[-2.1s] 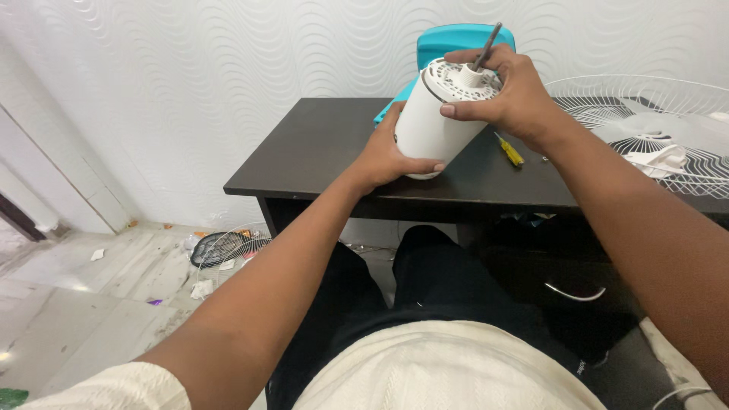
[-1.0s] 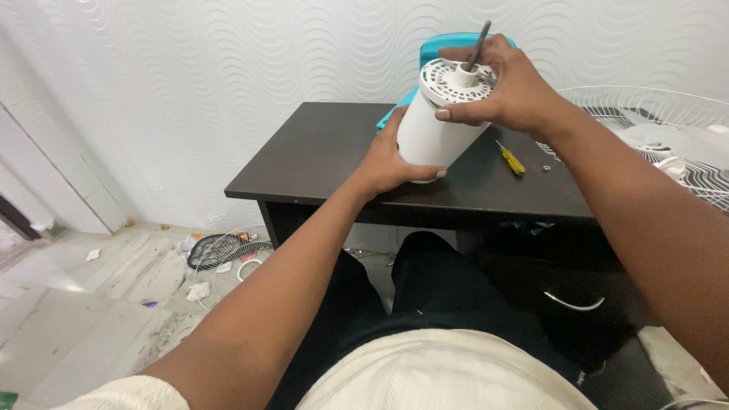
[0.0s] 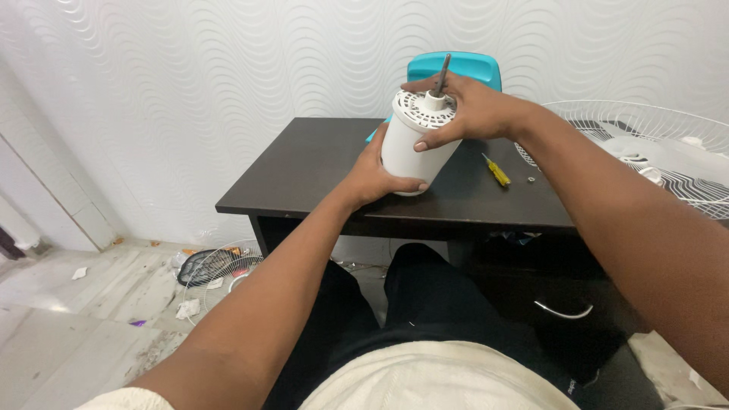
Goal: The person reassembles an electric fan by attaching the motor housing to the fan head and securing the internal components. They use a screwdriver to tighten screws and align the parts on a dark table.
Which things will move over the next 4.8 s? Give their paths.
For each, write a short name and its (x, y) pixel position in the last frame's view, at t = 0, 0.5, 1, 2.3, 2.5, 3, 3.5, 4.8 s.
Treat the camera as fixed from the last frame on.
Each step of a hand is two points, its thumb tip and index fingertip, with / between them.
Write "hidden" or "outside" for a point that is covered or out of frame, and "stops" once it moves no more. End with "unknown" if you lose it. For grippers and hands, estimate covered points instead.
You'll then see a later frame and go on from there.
left hand: (423, 188)/(404, 122) (423, 187)/(405, 122) (419, 187)/(402, 123) (420, 189)/(403, 136) (421, 189)/(401, 136) (412, 160)/(386, 125) (380, 129)/(373, 127) (412, 182)/(379, 126)
right hand: (421, 155)/(409, 89) (426, 144)/(411, 89) (426, 153)/(401, 98) (446, 116)/(450, 91) (444, 113)/(454, 90) (455, 79)/(448, 103) (443, 96)/(424, 107) (442, 152)/(449, 120)

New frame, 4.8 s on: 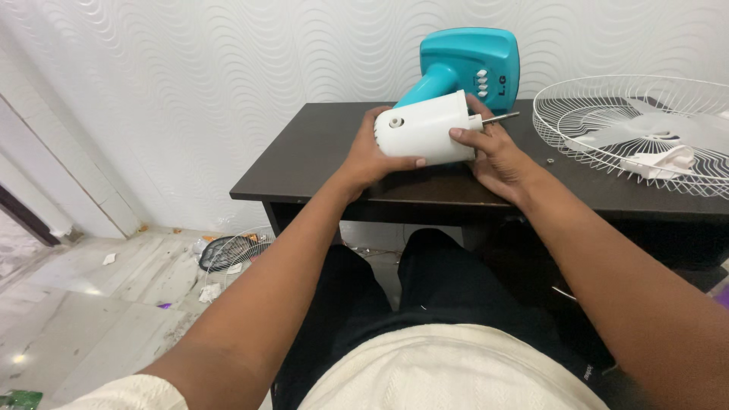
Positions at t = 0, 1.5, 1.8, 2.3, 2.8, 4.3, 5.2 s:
white fan motor housing: (425, 130) (412, 120) (407, 100) (386, 99) (390, 101) (396, 120) (404, 141)
left hand: (424, 165)/(389, 108) (411, 153)/(379, 109) (381, 108)/(385, 117) (340, 101)/(397, 131) (349, 103)/(401, 140) (391, 156)/(370, 103) (377, 128)/(364, 125)
right hand: (455, 133)/(462, 99) (509, 95)/(456, 113) (468, 107)/(461, 91) (399, 118)/(415, 52) (411, 66)/(417, 53) (464, 96)/(426, 114) (430, 144)/(434, 119)

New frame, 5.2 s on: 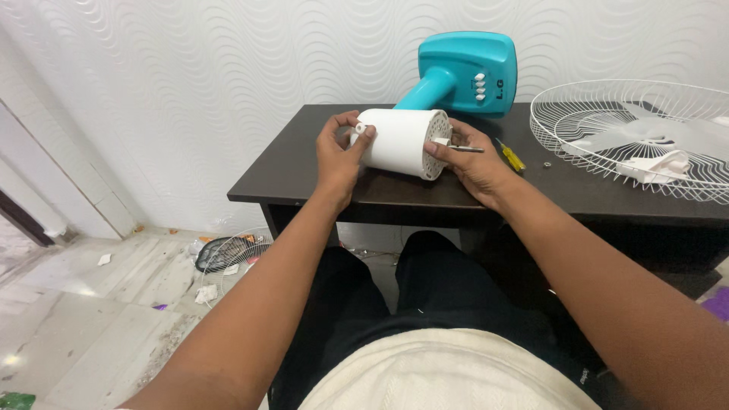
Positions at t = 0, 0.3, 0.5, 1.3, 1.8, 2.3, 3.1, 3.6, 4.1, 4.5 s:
white fan motor housing: (401, 142) (386, 146) (367, 148) (431, 138) (430, 138) (432, 138) (433, 135) (432, 137) (417, 140) (407, 135)
small white plastic neck bracket: (655, 167) (655, 167) (655, 167) (655, 167) (655, 167) (644, 171) (628, 83) (534, 128) (540, 125) (534, 129)
left hand: (374, 129)/(362, 126) (355, 121)/(344, 124) (327, 118)/(319, 125) (425, 132)/(398, 120) (425, 135)/(392, 114) (438, 178)/(423, 109) (437, 179)/(434, 114) (426, 158)/(414, 96) (399, 120)/(403, 104) (369, 103)/(385, 110)
right hand: (428, 146)/(432, 121) (418, 165)/(427, 125) (415, 173)/(421, 130) (490, 133)/(489, 132) (572, 110)/(570, 96) (630, 164)/(645, 151) (637, 96)/(646, 75) (540, 131)/(540, 117) (558, 121)/(544, 120) (535, 130)/(541, 122)

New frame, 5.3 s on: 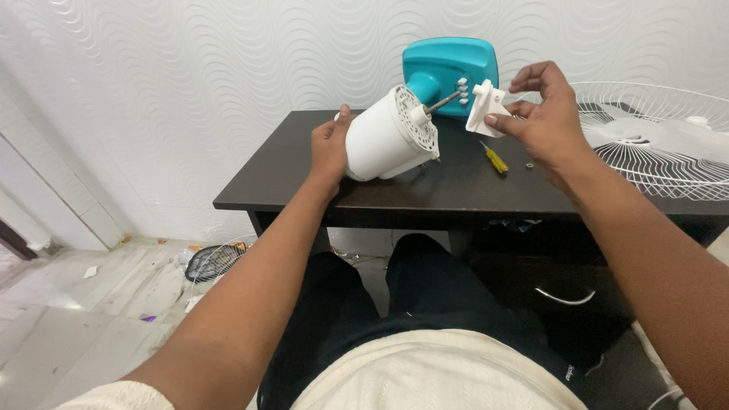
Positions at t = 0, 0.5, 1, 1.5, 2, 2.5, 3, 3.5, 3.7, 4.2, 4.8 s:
small white plastic neck bracket: (487, 109) (479, 94) (482, 103) (480, 103) (456, 108) (466, 114) (466, 114) (451, 98) (455, 106) (454, 103) (447, 78)
left hand: (347, 107)/(366, 123) (347, 107)/(366, 126) (347, 107)/(366, 126) (348, 107)/(366, 125) (347, 107)/(365, 124) (355, 108)/(372, 124) (351, 107)/(369, 125) (345, 107)/(365, 129) (346, 108)/(366, 130) (349, 109)/(366, 133) (351, 110)/(364, 140)
right hand: (491, 116)/(510, 78) (491, 98)/(488, 78) (494, 95)/(488, 87) (491, 93)/(483, 85) (467, 107)/(457, 93) (492, 110)/(468, 66) (463, 119)/(468, 99) (455, 104)/(455, 86) (449, 109)/(456, 89) (457, 113)/(447, 92) (455, 98)/(471, 58)

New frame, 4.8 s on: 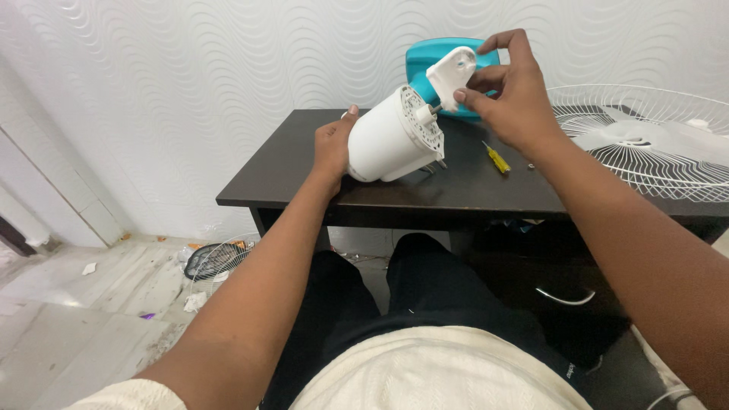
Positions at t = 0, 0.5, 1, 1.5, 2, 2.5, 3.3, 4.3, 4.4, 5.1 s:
white fan motor housing: (392, 137) (393, 140) (382, 138) (374, 132) (365, 127) (340, 120) (332, 136) (323, 129) stops
small white plastic neck bracket: (451, 76) (462, 92) (453, 97) (439, 79) (420, 60) (373, 33) (392, 93) (411, 133) (411, 133) (402, 137)
left hand: (354, 108)/(366, 138) (357, 108)/(368, 135) (338, 111)/(354, 138) (324, 112)/(345, 136) (314, 113)/(337, 131) (290, 116)/(315, 126) (287, 112)/(305, 139) (274, 114)/(299, 128) stops
right hand: (459, 96)/(475, 57) (466, 111)/(473, 91) (461, 106)/(459, 79) (452, 114)/(467, 81) (466, 156)/(470, 142) (423, 139)/(417, 116) (391, 58)/(395, 76) (425, 137)/(427, 126) (425, 138)/(427, 126) (412, 132)/(413, 124)

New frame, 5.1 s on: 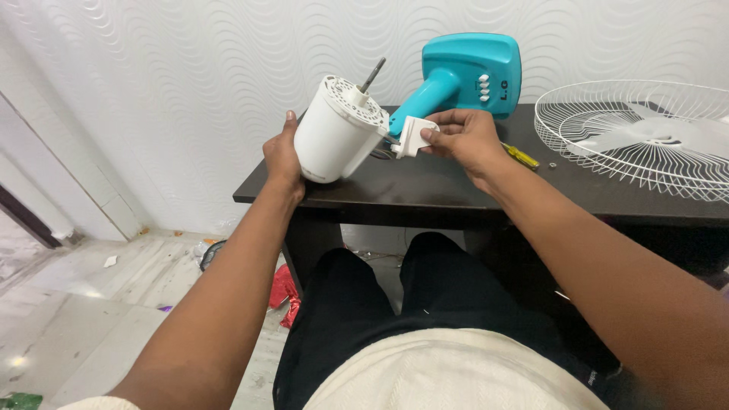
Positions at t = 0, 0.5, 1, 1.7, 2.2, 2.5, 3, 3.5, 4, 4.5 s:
white fan motor housing: (338, 131) (337, 130) (338, 131) (341, 130) (339, 127) (343, 130) (338, 130) (338, 127) (328, 124) (324, 129)
small white plastic neck bracket: (415, 137) (425, 134) (421, 134) (401, 126) (402, 125) (402, 143) (401, 142) (395, 147) (390, 144) (392, 150)
left hand: (290, 114)/(314, 130) (289, 113)/(313, 132) (290, 113)/(314, 131) (293, 111)/(318, 132) (293, 107)/(310, 133) (304, 102)/(319, 127) (381, 149)/(375, 85) (380, 164)/(354, 105) (384, 150)/(351, 98) (380, 154)/(385, 111)
right hand: (425, 131)/(426, 124) (434, 126)/(434, 124) (433, 130)/(432, 129) (406, 121)/(410, 121) (410, 129)/(410, 122) (405, 148)/(407, 139) (404, 142)/(403, 137) (400, 140)/(403, 139) (386, 153)/(397, 144) (390, 152)/(397, 146)

